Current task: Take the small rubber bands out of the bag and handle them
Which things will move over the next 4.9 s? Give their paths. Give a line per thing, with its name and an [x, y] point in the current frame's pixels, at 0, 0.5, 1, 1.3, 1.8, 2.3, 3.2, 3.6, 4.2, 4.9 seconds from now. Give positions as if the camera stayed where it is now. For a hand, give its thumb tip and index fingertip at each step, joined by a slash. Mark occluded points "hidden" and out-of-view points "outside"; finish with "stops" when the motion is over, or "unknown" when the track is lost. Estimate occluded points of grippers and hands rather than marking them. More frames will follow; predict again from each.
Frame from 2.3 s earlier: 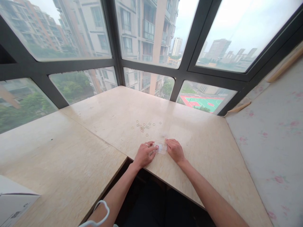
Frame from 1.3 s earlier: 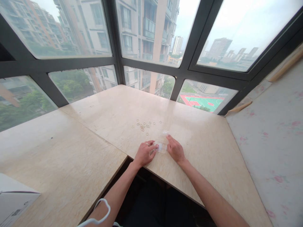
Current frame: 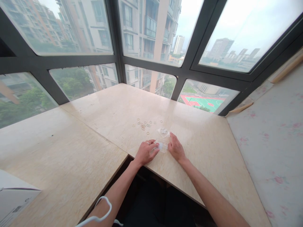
right hand: [171, 143]/[170, 132] [171, 143]/[168, 134] [171, 144]/[167, 136] [171, 144]/[167, 137] [171, 144]/[167, 137] [171, 144]/[167, 137] [171, 144]/[167, 137] [171, 144]/[167, 137] [171, 143]/[167, 137] [160, 156]/[162, 139]

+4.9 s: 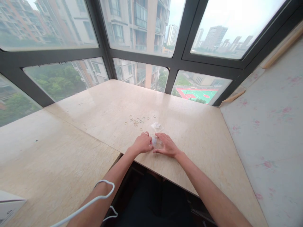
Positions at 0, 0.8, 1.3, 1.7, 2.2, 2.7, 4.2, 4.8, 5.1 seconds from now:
bunch of small rubber bands: hidden [148, 139] [143, 134] [139, 131] stops
left hand: [152, 147]/[150, 145] [151, 140]/[149, 140] [145, 132]/[142, 133] [141, 130]/[140, 130] [138, 129]/[139, 132] [141, 130]/[141, 132] stops
right hand: [153, 152]/[154, 135] [155, 147]/[154, 135] stops

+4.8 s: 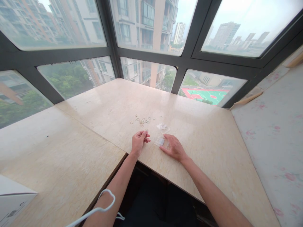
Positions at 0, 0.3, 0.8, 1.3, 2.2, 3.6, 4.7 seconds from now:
bunch of small rubber bands: [146, 132] [147, 132] [146, 132] [144, 133] [140, 134] [142, 133] [141, 130]
left hand: [148, 131]/[148, 133] [148, 131]/[148, 133] [148, 131]/[147, 133] [146, 131]/[145, 133] [140, 128]/[140, 134] [144, 130]/[144, 133] [144, 132]/[143, 126]

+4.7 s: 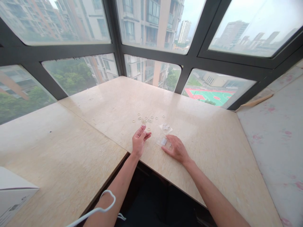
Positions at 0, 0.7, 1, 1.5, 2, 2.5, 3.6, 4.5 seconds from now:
left hand: [147, 131]/[145, 126] [145, 129]/[147, 130] [147, 130]/[146, 130] [146, 131]/[147, 132] [147, 131]/[148, 131] [150, 132]/[150, 130] [148, 135]/[146, 132] [146, 133]/[142, 132]

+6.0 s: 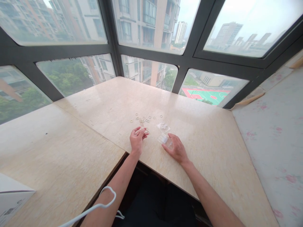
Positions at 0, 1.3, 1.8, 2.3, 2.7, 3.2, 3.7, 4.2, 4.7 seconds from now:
clear plastic bag with white label: [165, 140] [165, 140] [165, 139] [164, 140] [165, 139] [165, 140] [176, 149] [204, 163] [206, 164]
small red rubber band: hidden hidden hidden [79, 138] [121, 126] [137, 131] stops
left hand: [145, 129]/[140, 127] [93, 124]/[79, 117] [73, 138]/[71, 140] [79, 140]/[78, 137] [120, 128]/[121, 126] [126, 126]/[126, 125] [164, 142]/[165, 147] [177, 149]/[175, 151] [178, 154]/[177, 155]
right hand: [164, 144]/[167, 135] [164, 144]/[167, 135] [163, 144]/[167, 135] [164, 144]/[167, 135] [164, 144]/[167, 135] [164, 144]/[167, 135] [175, 154]/[178, 142] [207, 171]/[211, 156] [213, 174]/[216, 155]

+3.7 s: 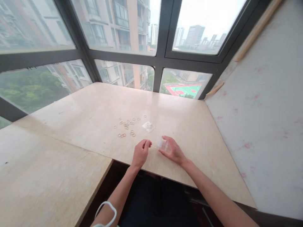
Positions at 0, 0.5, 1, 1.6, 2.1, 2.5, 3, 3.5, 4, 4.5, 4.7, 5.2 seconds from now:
clear plastic bag with white label: [163, 145] [188, 152] stops
small clear plastic pouch: [149, 127] [149, 127] [149, 127] [149, 127] [149, 127] [149, 127] [147, 126] [183, 129] [206, 139] stops
left hand: [149, 141]/[151, 145] [162, 145]/[161, 147] [164, 149]/[164, 150] [165, 149]/[162, 153] [161, 149]/[154, 157] [159, 149]/[153, 158] [158, 148]/[153, 158] [157, 147]/[154, 157] [158, 148]/[156, 156] [158, 148]/[156, 157] [157, 149]/[156, 157] [127, 140]/[126, 145]
right hand: [161, 150]/[162, 137] [190, 158]/[191, 144] [195, 159]/[196, 142] [205, 157]/[205, 150] [209, 158]/[208, 153] [189, 147]/[188, 142] [146, 132]/[150, 122] [181, 131]/[189, 122] [204, 143]/[211, 136] [218, 151]/[216, 145] [212, 164]/[208, 162] [188, 163]/[184, 156]

